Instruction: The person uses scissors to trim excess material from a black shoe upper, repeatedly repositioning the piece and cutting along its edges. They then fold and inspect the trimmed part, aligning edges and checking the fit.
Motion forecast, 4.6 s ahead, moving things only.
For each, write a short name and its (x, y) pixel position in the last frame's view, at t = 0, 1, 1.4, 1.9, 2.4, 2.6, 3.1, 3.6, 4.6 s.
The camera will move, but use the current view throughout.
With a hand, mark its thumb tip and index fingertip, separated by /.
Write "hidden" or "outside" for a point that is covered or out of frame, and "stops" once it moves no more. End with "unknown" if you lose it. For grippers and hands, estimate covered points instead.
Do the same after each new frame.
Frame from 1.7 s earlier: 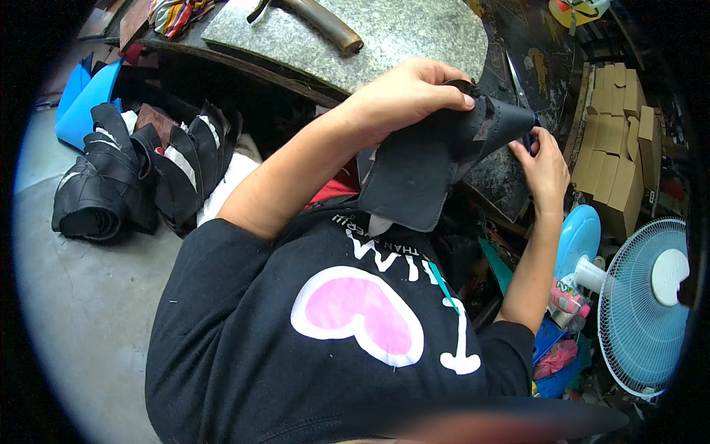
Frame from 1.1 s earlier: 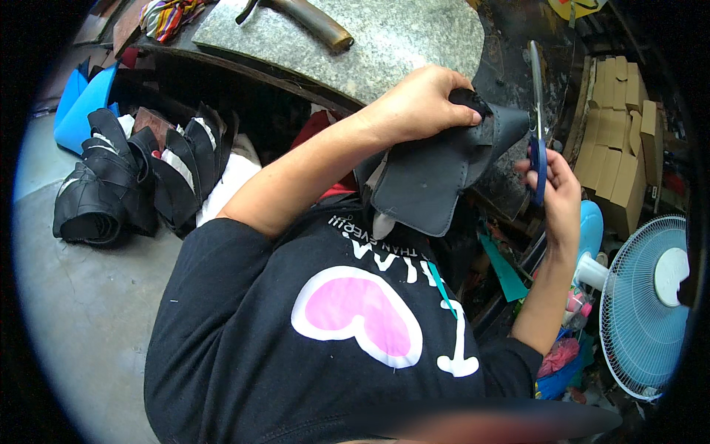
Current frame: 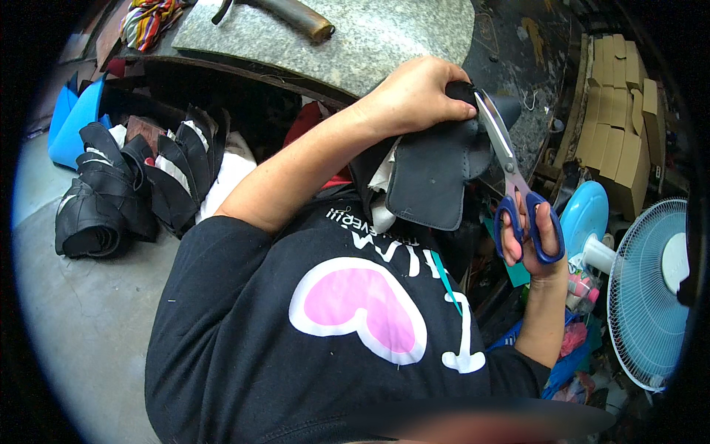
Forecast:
black shoe upper: (444, 153) (437, 143) (443, 139) (441, 142) (442, 143) (444, 142) (444, 143) (455, 155) (411, 46)
blue-handled scissors: (514, 180) (510, 176) (503, 177) (502, 181) (498, 181) (506, 174) (512, 113) stops
left hand: (467, 111)/(462, 95) (461, 86)/(469, 95) (465, 91)/(465, 97) (465, 100)/(469, 102) (463, 105)/(463, 101) (464, 101)/(462, 100) (465, 107)/(467, 105) (480, 142)/(469, 122) outside
right hand: (547, 201)/(505, 218) (558, 207)/(499, 222) (545, 215)/(486, 225) (537, 228)/(493, 222) (536, 220)/(483, 231) (536, 211)/(499, 217) (534, 116)/(534, 115) (504, 116)/(496, 107) outside

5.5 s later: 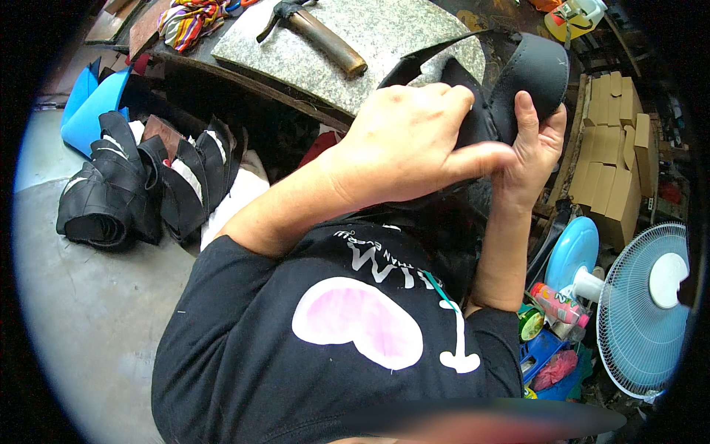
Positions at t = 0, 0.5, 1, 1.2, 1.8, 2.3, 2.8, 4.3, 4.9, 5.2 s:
black shoe upper: (488, 117) (474, 124) (450, 112) (449, 107) (452, 109) (451, 100) (447, 95) (448, 98) (444, 111) (431, 110)
blue-handled scissors: (511, 153) (511, 153) (511, 153) (513, 156) (487, 192) (479, 198) (490, 192) (485, 194) (477, 193) (456, 193)
left hand: (504, 162)/(448, 121) (449, 111)/(460, 100) (432, 118)/(426, 101) (431, 114)/(428, 99) (442, 121)/(443, 97) (445, 125)/(440, 109) (445, 124)/(442, 117) (442, 133)/(447, 123) (419, 130)/(414, 110) (418, 127)/(414, 109)
right hand: (523, 98)/(534, 85) (515, 96)/(515, 77) (514, 158)/(527, 156) (515, 177)/(531, 171) (510, 243)/(471, 222) (523, 230)/(460, 239) (534, 216)/(478, 242) (518, 233)/(468, 242) (506, 229)/(463, 227) (509, 226)/(452, 235)

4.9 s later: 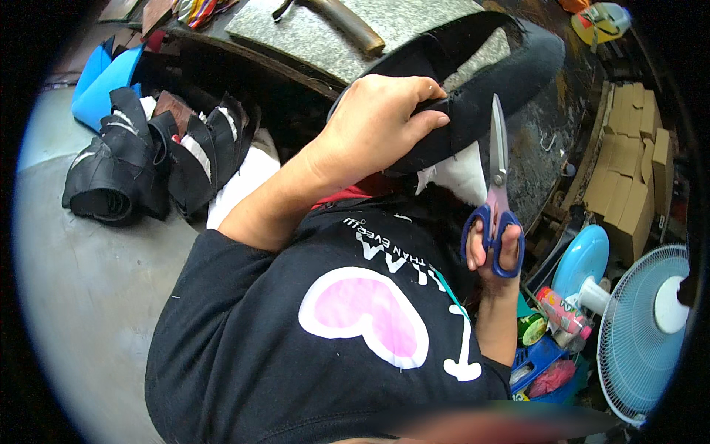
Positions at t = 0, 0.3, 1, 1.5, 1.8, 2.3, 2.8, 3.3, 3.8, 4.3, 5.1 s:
black shoe upper: (466, 100) (453, 98) (456, 92) (456, 89) (461, 98) (484, 151) (459, 136) (470, 148) (464, 165) (459, 164) (452, 150)
blue-handled scissors: (497, 189) (483, 190) (493, 193) (483, 195) (490, 195) (586, 142) (560, 148) (592, 217) (525, 142) (554, 123) (537, 139)
left hand: (439, 117)/(435, 96) (437, 114)/(435, 95) (442, 123)/(447, 104) (444, 124)/(447, 107) (443, 109)/(438, 93) (487, 119)/(477, 80) (431, 82)/(458, 86) (469, 113)/(481, 92) (447, 130)/(473, 87) (481, 132)/(489, 109) (482, 115)/(489, 105)
right hand: (521, 230)/(476, 223) (525, 227)/(465, 230) (538, 212)/(482, 240) (529, 225)/(466, 244) (521, 242)/(464, 228) (539, 142)/(549, 126) (520, 148)/(540, 144) (556, 238)/(564, 218) (500, 155)/(528, 150) (516, 143)/(530, 129) (490, 154)/(519, 147)

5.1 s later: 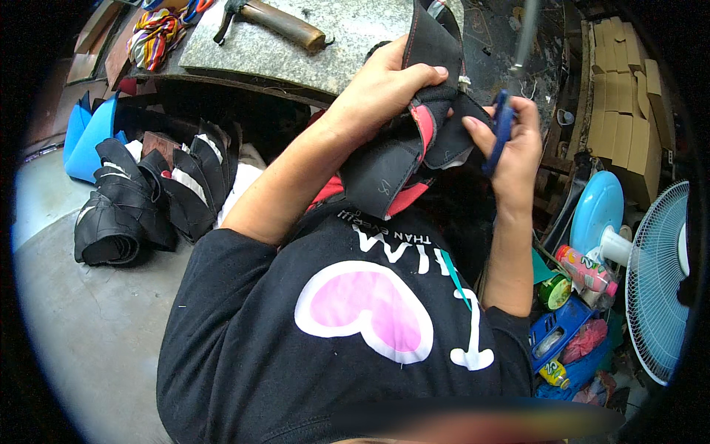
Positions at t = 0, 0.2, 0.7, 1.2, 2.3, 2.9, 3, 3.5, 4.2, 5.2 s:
black shoe upper: (422, 122) (417, 115) (413, 117) (416, 121) (413, 125) (420, 124) (421, 124) (419, 124) (419, 116) (487, 145)
blue-handled scissors: (513, 89) (512, 86) (482, 170) (485, 188) (484, 194) (484, 184) (483, 185) (476, 186) (474, 181) (561, 125)
left hand: (441, 78)/(448, 65) (419, 70)/(426, 63) (421, 80)/(426, 66) (422, 87)/(427, 72) (415, 94)/(424, 69) (424, 97)/(427, 69) (423, 97)/(424, 68) (423, 97)/(422, 69) (412, 79)/(417, 62) (476, 124)/(486, 94)
right hand: (465, 116)/(495, 102) (465, 107)/(488, 96) (499, 214)/(474, 200) (514, 221)/(481, 226) (488, 234)/(483, 227) (472, 220)/(503, 211) (472, 220)/(502, 212) (462, 223)/(489, 219) (493, 214)/(472, 215) (538, 148)/(507, 99)

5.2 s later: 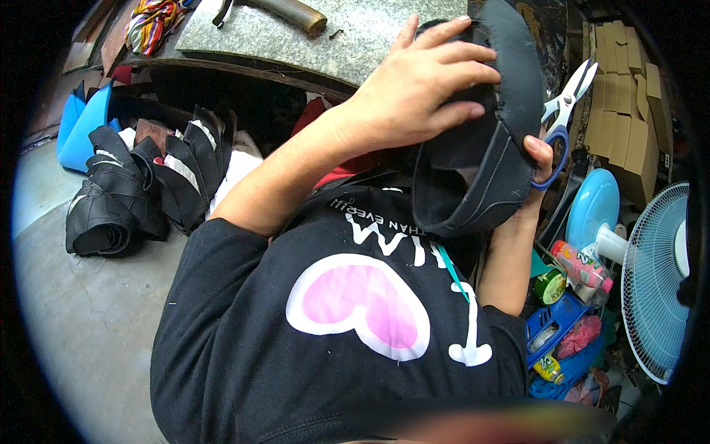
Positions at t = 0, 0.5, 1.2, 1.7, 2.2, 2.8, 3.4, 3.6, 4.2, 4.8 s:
black shoe upper: (488, 133) (464, 125) (456, 133) (448, 131) (442, 132) (437, 130) (435, 132) (435, 132) (444, 130) (446, 126)
blue-handled scissors: (562, 117) (586, 108) (538, 78) (514, 83) (512, 179) (504, 184) (500, 183) (501, 184) (531, 181) (525, 174)
left hand: (478, 111)/(489, 82) (457, 92)/(451, 78) (461, 91)/(458, 81) (456, 95)/(455, 83) (457, 100)/(465, 75) (458, 106)/(464, 80) (447, 105)/(453, 84) (451, 103)/(454, 83) (468, 93)/(470, 80) (476, 96)/(481, 85)
right hand: (539, 138)/(508, 89) (521, 115)/(559, 109) (496, 105)/(509, 93) (487, 104)/(486, 99) (538, 199)/(511, 212) (499, 210)/(512, 205) (492, 212)/(507, 203) (497, 213)/(503, 210) (513, 227)/(543, 207) (516, 207)/(545, 196)

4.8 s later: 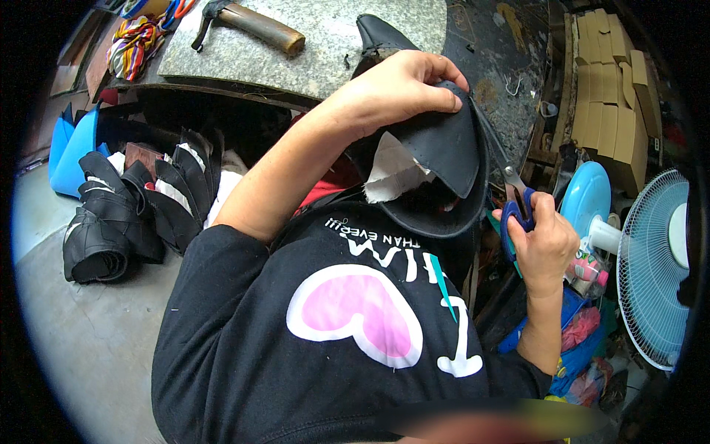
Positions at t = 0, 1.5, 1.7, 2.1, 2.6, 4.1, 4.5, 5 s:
black shoe upper: (430, 139) (424, 144) (422, 142) (412, 138) (415, 143) (417, 138) (415, 137) (413, 134)
blue-handled scissors: (513, 180) (499, 74) (502, 72) (504, 65) (511, 74) (512, 138) (498, 186) (489, 183)
left hand: (459, 107)/(464, 94) (473, 94)/(457, 104) (478, 96)/(460, 92) (454, 131)/(437, 94) (450, 98)/(445, 83) (456, 118)/(452, 87) (451, 115)/(449, 86) (450, 113)/(449, 83)
right hand: (505, 213)/(533, 200) (467, 118)/(477, 86) (470, 118)/(485, 85) (465, 97)/(483, 78) (464, 101)/(487, 83) (522, 166)/(497, 163) (537, 212)/(485, 222) (520, 214)/(477, 216)

